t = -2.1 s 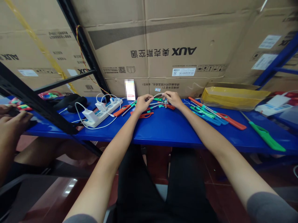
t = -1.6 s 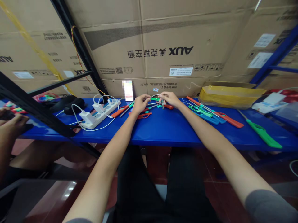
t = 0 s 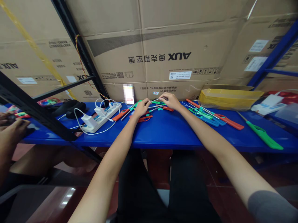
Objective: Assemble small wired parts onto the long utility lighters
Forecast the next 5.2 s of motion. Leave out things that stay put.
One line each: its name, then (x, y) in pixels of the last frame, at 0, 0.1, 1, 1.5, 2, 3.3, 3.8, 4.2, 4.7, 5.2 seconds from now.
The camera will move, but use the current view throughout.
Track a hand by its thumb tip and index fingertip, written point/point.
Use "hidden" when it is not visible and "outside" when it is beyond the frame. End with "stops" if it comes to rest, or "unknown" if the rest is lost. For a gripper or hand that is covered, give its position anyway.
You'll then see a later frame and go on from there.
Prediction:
right hand: (158, 98)/(158, 100) (158, 98)/(158, 100) (157, 100)/(158, 103) (157, 102)/(157, 103) (157, 103)/(157, 104) (160, 103)/(159, 105) (162, 107)/(160, 108) (161, 106)/(161, 108) (159, 105)/(159, 107) (158, 101)/(158, 103)

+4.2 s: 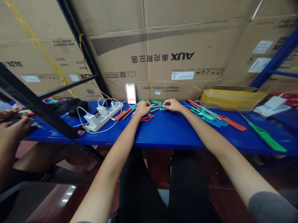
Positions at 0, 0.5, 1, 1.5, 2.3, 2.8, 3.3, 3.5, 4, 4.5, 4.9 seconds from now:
right hand: (163, 107)/(163, 108) (162, 106)/(161, 107) (161, 102)/(160, 103) (161, 101)/(160, 103) (163, 101)/(162, 103) (162, 101)/(161, 102) (163, 104)/(158, 104) stops

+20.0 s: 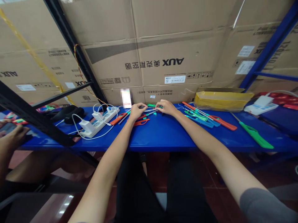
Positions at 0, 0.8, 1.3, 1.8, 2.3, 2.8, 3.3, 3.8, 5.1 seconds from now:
right hand: (156, 109)/(155, 109) (157, 108)/(154, 109) (158, 109)/(156, 109) (157, 111)/(156, 109) (161, 108)/(159, 108) (160, 108)/(158, 108) (159, 107)/(158, 109) (162, 107)/(157, 108) (155, 108)/(154, 110)

